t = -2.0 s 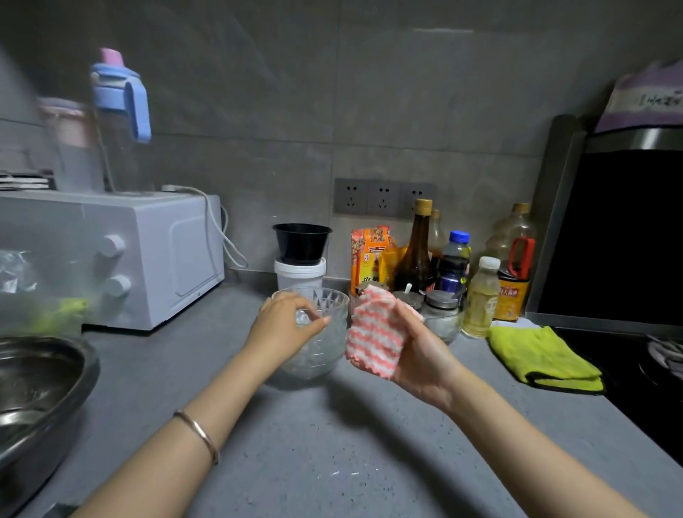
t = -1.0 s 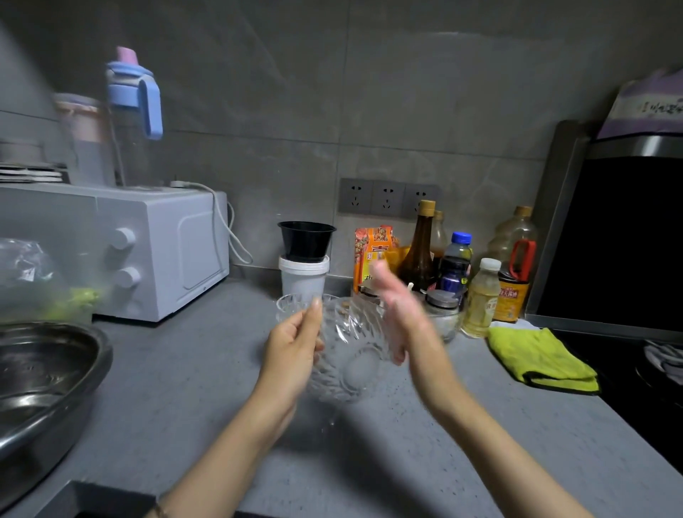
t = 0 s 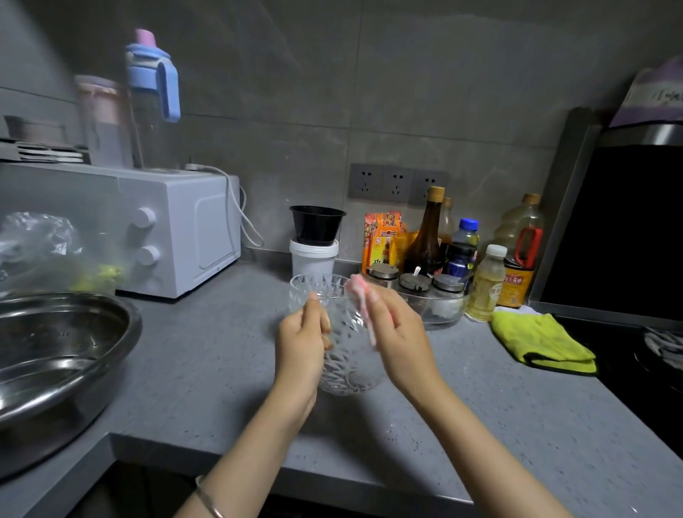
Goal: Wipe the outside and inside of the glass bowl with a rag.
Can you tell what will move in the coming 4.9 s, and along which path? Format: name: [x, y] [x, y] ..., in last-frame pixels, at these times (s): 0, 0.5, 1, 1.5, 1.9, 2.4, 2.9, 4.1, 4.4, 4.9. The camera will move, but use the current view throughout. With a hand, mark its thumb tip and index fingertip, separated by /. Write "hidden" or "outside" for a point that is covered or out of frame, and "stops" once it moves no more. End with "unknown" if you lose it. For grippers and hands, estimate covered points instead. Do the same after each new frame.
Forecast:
pink and white striped rag: [364, 303] [381, 304] [388, 320] [349, 308] [393, 327] [380, 316] [364, 301] [360, 315] [389, 330] [376, 327]
patterned clear glass bowl: [347, 347] [357, 343] [366, 352] [335, 355] [353, 338] [350, 348] [345, 346] [341, 354] [351, 345] [351, 357]
left hand: [311, 291]/[324, 327] [315, 293]/[321, 329] [347, 276]/[350, 326] [316, 279]/[338, 308] [305, 282]/[321, 299] [324, 281]/[322, 326] [319, 287]/[330, 305] [324, 295]/[333, 316] [313, 299]/[333, 313] [324, 288]/[324, 334]
right hand: [366, 287]/[343, 277] [384, 281]/[361, 274] [379, 280]/[387, 327] [340, 332]/[328, 296] [399, 291]/[370, 295] [384, 287]/[356, 310] [352, 295]/[340, 276] [353, 315]/[343, 283] [385, 293]/[361, 307] [378, 288]/[360, 326]

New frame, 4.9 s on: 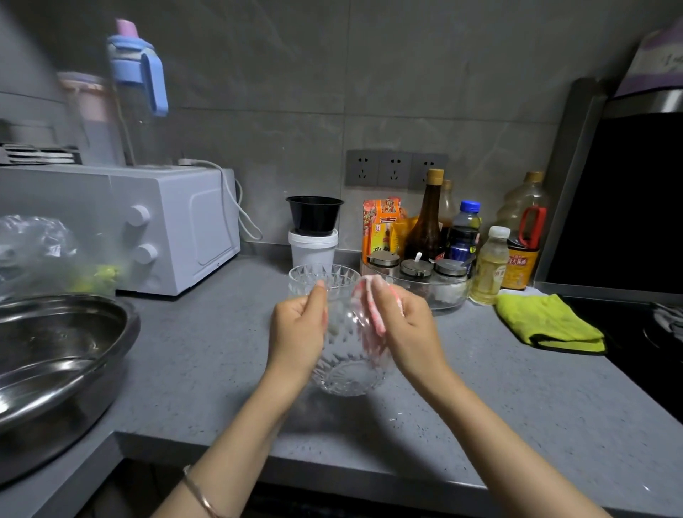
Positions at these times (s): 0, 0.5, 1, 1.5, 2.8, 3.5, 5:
pink and white striped rag: [375, 315] [364, 298] [382, 312] [357, 316] [360, 341] [323, 347] [358, 346]
patterned clear glass bowl: [351, 347] [342, 338] [357, 346] [343, 324] [350, 334] [354, 331] [355, 330]
left hand: [321, 278]/[322, 325] [310, 288]/[322, 301] [325, 276]/[343, 316] [312, 290]/[324, 304] [330, 331]/[359, 315] [315, 322]/[328, 296] [336, 328]/[336, 287]
right hand: [376, 275]/[359, 315] [351, 295]/[335, 272] [368, 274]/[377, 321] [339, 350]/[331, 300] [352, 326]/[340, 301] [345, 404]/[304, 348] [385, 389]/[362, 369]

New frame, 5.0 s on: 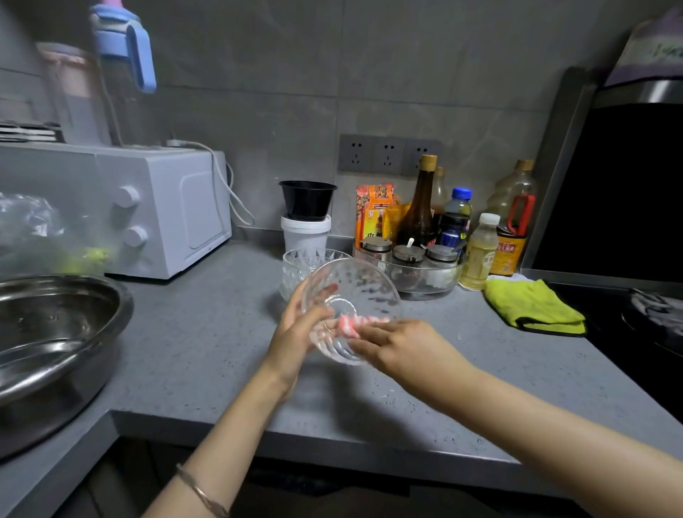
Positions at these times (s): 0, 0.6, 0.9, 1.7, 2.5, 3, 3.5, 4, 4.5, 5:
pink and white striped rag: [352, 326] [352, 328] [335, 342] [354, 331] [369, 328] [335, 336] [370, 345] [394, 294] [348, 289] [351, 304]
patterned clear glass bowl: [350, 310] [350, 315] [360, 324] [355, 316] [360, 328] [365, 327] [356, 334] [358, 331] [348, 323] [336, 298]
left hand: [332, 307]/[332, 268] [331, 298]/[332, 268] [335, 305]/[343, 280] [338, 301]/[333, 271] [337, 307]/[360, 284] [333, 307]/[353, 286] [329, 286]/[347, 274] [338, 284]/[357, 291] [316, 265]/[348, 284] [297, 252]/[334, 269]
right hand: [378, 367]/[356, 347] [374, 355]/[358, 351] [359, 382]/[337, 357] [374, 360]/[359, 360] [397, 364]/[349, 335] [349, 389]/[319, 339] [351, 373]/[342, 350] [378, 291]/[364, 291] [345, 300]/[335, 256] [355, 318]/[350, 272]

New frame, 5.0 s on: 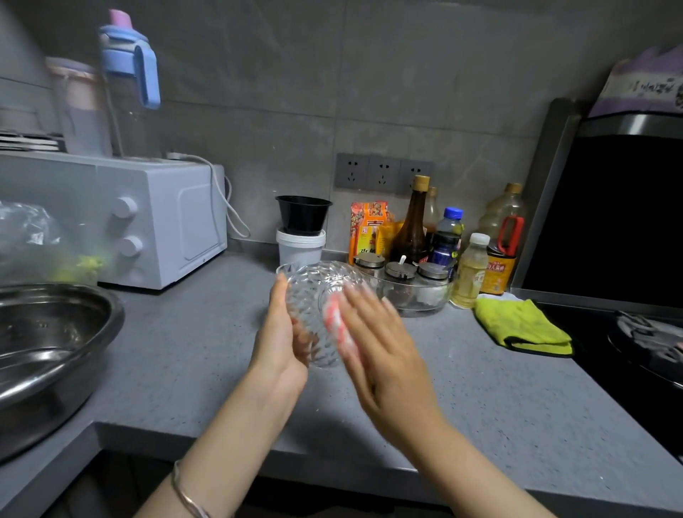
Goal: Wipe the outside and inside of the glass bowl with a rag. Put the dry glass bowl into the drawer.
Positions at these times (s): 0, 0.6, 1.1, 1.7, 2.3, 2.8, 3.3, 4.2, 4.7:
pink and white striped rag: [338, 320] [364, 300] [431, 392] [426, 396] stops
patterned clear glass bowl: [326, 314] [354, 333] [368, 351] outside outside outside outside outside outside
left hand: [288, 268]/[325, 285] [330, 280]/[358, 301] [343, 297]/[347, 323] [682, 392]/[622, 409] outside outside outside outside outside
right hand: [342, 334]/[339, 289] [361, 303]/[358, 270] [425, 395]/[418, 382] outside/[657, 412] outside outside outside outside outside

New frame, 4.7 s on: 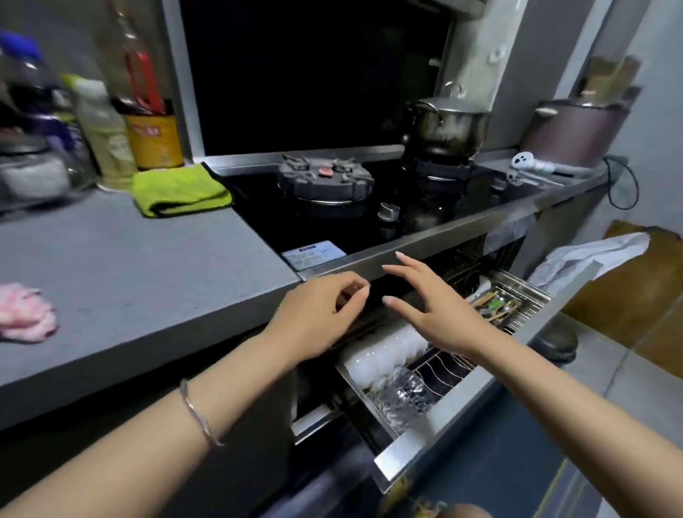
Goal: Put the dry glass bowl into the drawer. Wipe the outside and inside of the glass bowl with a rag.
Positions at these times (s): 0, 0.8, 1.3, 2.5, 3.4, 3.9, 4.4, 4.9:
pink and white striped rag: [21, 313] [50, 314] outside outside outside outside outside outside
left hand: [368, 287]/[373, 286] outside outside outside outside outside outside outside
right hand: [383, 297]/[379, 262] outside outside outside unknown

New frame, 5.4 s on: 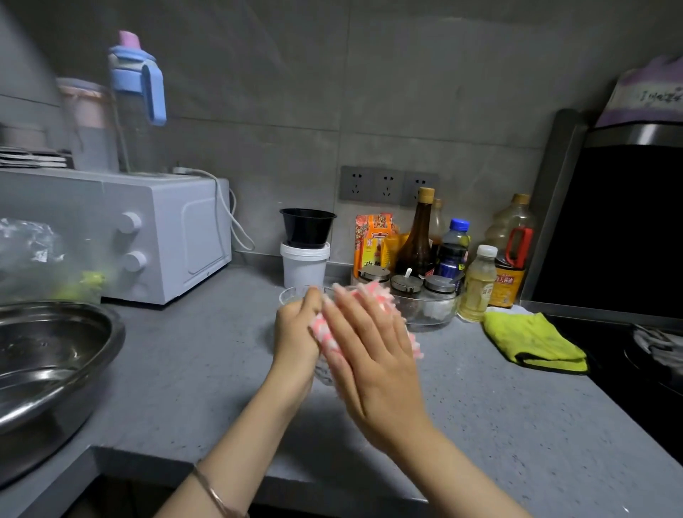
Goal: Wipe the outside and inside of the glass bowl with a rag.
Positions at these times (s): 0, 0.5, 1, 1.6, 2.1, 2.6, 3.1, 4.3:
pink and white striped rag: [361, 316] [402, 338] [385, 324] [383, 310] [378, 329] [357, 322] [391, 340] [370, 315]
patterned clear glass bowl: [331, 352] [357, 338] [349, 345] [351, 336] [359, 360] [324, 352] [351, 340] [348, 347]
left hand: [316, 287]/[333, 308] [314, 285]/[328, 301] [317, 278]/[322, 323] [308, 288]/[323, 303] [347, 284]/[352, 331] [309, 284]/[325, 311] [304, 291]/[317, 310] [316, 293]/[325, 311]
right hand: [335, 342]/[331, 294] [400, 290]/[375, 318] [395, 298]/[365, 287] [391, 278]/[370, 269] [378, 285]/[377, 333] [336, 345]/[328, 297] [398, 297]/[369, 299] [376, 280]/[349, 286]

